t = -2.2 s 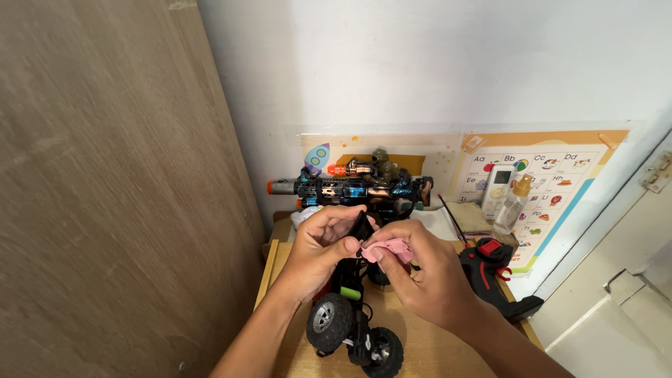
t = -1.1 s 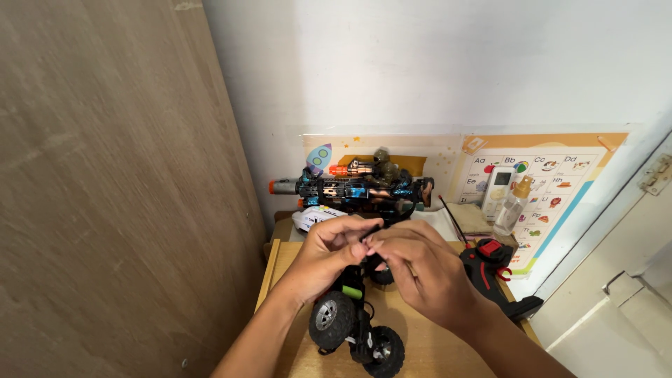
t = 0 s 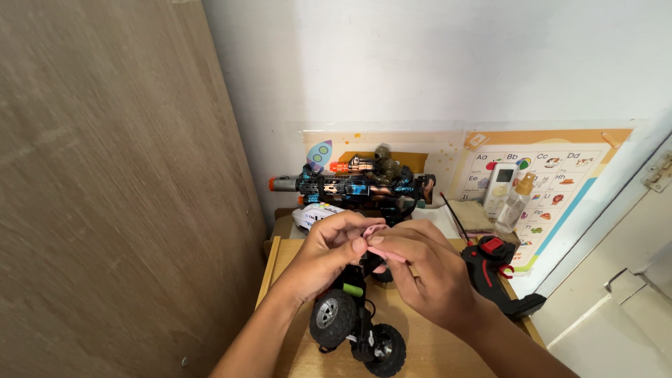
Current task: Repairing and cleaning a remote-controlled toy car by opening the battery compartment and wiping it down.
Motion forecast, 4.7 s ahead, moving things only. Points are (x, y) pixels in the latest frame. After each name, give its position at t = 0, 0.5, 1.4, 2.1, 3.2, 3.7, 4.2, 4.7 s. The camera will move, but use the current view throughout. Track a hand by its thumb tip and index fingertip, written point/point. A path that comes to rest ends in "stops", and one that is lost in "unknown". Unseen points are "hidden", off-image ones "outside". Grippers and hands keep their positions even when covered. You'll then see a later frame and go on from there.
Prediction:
pink cleaning cloth: (378, 242) (379, 239) (378, 234) (377, 246) (380, 229) (379, 228) (376, 235) (371, 236)
right hand: (381, 251)/(381, 240) (385, 247)/(384, 239) (390, 241)/(389, 236) (384, 254)/(389, 244) (386, 240)/(389, 234) stops

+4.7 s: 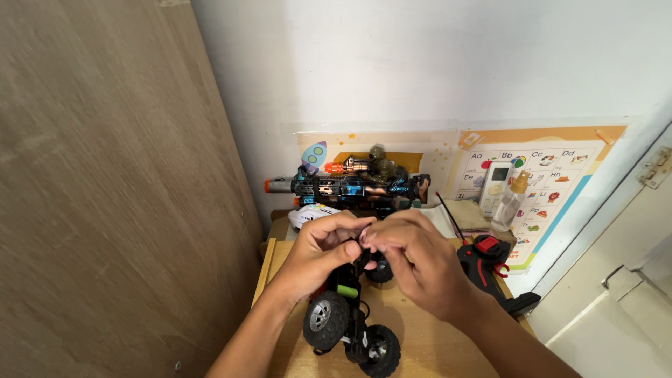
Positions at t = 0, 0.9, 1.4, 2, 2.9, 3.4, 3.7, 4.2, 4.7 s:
pink cleaning cloth: (366, 237) (369, 234) (374, 250) (396, 230) (388, 221) (374, 226) (373, 230) (395, 220) (369, 239)
black plastic battery cover: (360, 250) (360, 256) (357, 249) (352, 231) (372, 235) (371, 250) (370, 224) (366, 225) (362, 217)
left hand: (359, 245)/(374, 223) (359, 248)/(376, 223) (359, 249)/(371, 220) (353, 213)/(345, 218) (371, 235)/(376, 222) (367, 238)/(375, 230) (353, 230)/(362, 226) (350, 226)/(361, 221) (348, 227)/(357, 213)
right hand: (381, 244)/(378, 240) (373, 256)/(382, 249) (378, 255)/(381, 247) (387, 235)/(394, 223) (387, 235)/(392, 224) (383, 246)/(388, 244) (380, 253)/(382, 251) (408, 235)/(418, 234) (370, 268)/(371, 259)

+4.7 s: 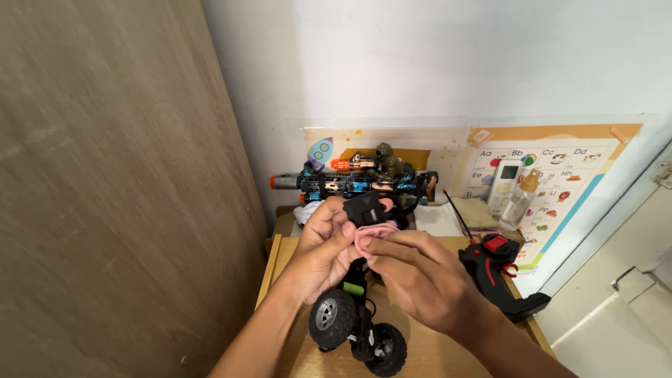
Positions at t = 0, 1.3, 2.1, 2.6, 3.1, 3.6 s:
pink cleaning cloth: (374, 235) (412, 216) (398, 218) (404, 217) (405, 216) (422, 228)
black plastic battery cover: (366, 213) (378, 237) (370, 234) (374, 232) (376, 232) (388, 233)
left hand: (353, 223)/(362, 209) (358, 231)/(363, 229) (363, 220)/(373, 221) (371, 230)/(379, 220) (370, 229)/(378, 221) (377, 230)/(385, 219)
right hand: (375, 265)/(377, 256) (407, 223)/(426, 218) (394, 227)/(407, 219) (399, 222)/(407, 214) (400, 221)/(408, 213) (405, 229)/(411, 210)

